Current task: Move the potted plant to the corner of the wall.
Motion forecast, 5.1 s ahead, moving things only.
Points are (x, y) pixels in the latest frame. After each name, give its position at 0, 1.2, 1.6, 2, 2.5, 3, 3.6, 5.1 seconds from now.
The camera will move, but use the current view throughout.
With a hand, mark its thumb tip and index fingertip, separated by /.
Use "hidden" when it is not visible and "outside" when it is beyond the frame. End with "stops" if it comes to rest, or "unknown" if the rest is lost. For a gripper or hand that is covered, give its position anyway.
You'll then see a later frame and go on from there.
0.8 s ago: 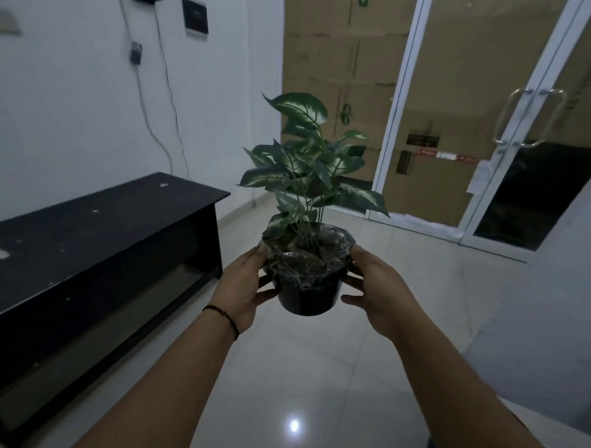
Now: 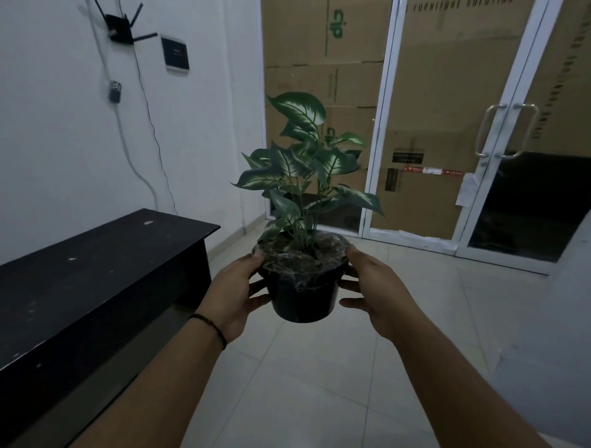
leafy plant in black pot: (303, 240) (301, 166) (290, 162) (271, 162) (232, 174) (210, 187) (202, 237) (194, 278)
left hand: (263, 254)/(278, 252) (286, 170)/(290, 170) (278, 169)/(280, 168) (263, 172)/(264, 167) (227, 183)/(224, 184) (206, 195)/(204, 195) (201, 243)/(199, 243) (196, 290)/(191, 289)
right hand: (351, 245)/(338, 249) (319, 172)/(316, 174) (305, 169)/(300, 168) (284, 167)/(280, 164) (245, 176)/(240, 173) (222, 187)/(218, 185) (213, 236)/(209, 236) (208, 274)/(205, 276)

